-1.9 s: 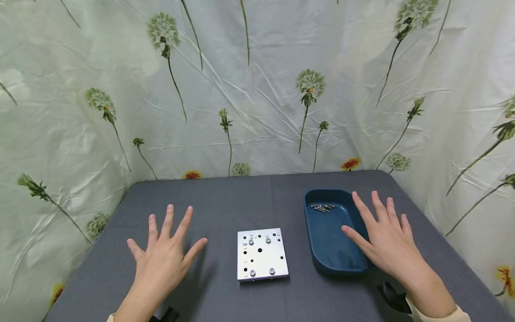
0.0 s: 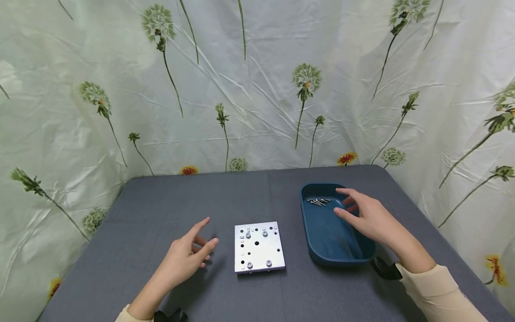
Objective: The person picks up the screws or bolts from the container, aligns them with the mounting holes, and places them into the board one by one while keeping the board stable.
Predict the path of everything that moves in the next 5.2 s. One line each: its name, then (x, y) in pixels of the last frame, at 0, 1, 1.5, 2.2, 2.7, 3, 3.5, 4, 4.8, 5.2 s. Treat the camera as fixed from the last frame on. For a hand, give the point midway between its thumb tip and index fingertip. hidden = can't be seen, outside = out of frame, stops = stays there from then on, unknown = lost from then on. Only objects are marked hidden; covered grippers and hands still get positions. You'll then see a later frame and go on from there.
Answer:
left hand: (211, 231) (229, 241) (233, 244) stops
right hand: (334, 201) (327, 199) (325, 199) (321, 198) (315, 198) (313, 200) (310, 203) (308, 207) stops

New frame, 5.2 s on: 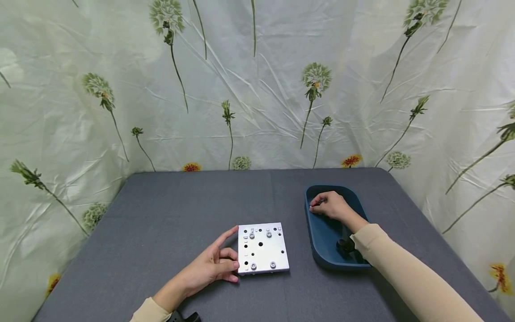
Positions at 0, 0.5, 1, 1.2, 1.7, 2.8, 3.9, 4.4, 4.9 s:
small silver screw: hidden hidden hidden (314, 200) (316, 200) (290, 207) (280, 216) (277, 226) (274, 228)
right hand: (309, 210) (308, 211) (311, 204) (312, 200) (315, 196) (289, 203) (279, 211) (277, 221) (273, 225)

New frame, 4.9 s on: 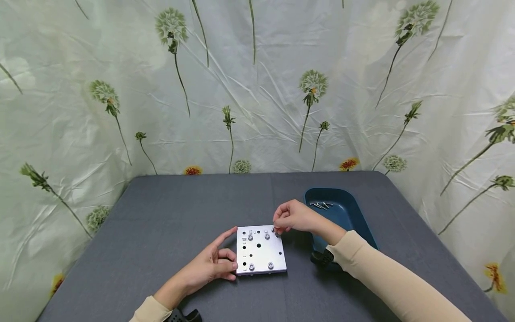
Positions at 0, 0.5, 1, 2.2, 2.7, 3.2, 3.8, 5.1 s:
right hand: (272, 226) (272, 228) (272, 230) (271, 231) (270, 226) (276, 218) (288, 209) (319, 198)

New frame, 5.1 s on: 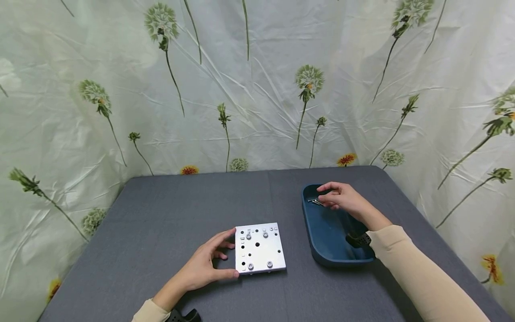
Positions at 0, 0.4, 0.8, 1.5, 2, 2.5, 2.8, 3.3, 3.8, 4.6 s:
small silver screw: hidden hidden hidden hidden hidden hidden (316, 200) (320, 196) (316, 196) (299, 201)
right hand: (317, 195) (316, 199) (311, 202) (311, 207) (311, 209) (310, 205) (314, 200) (318, 194) (314, 194) (297, 201)

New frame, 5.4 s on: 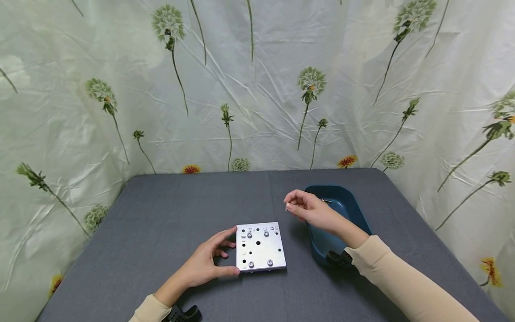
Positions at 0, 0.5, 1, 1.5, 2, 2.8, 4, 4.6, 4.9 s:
small silver screw: (286, 208) (274, 214) (263, 221) (258, 224) stops
right hand: (284, 207) (272, 213) (261, 218) (255, 221) (254, 225) stops

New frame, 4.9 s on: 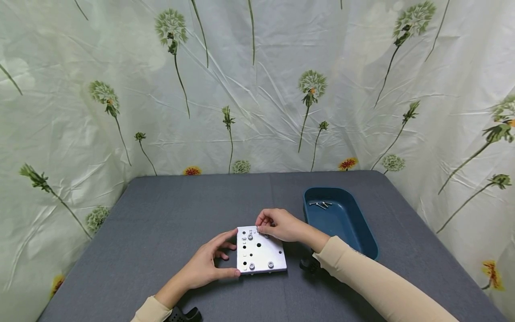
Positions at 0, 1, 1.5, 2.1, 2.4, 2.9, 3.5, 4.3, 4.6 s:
right hand: (255, 230) (257, 231) (262, 225) (270, 216) (275, 213) (289, 203) (301, 199) (313, 201) (314, 205)

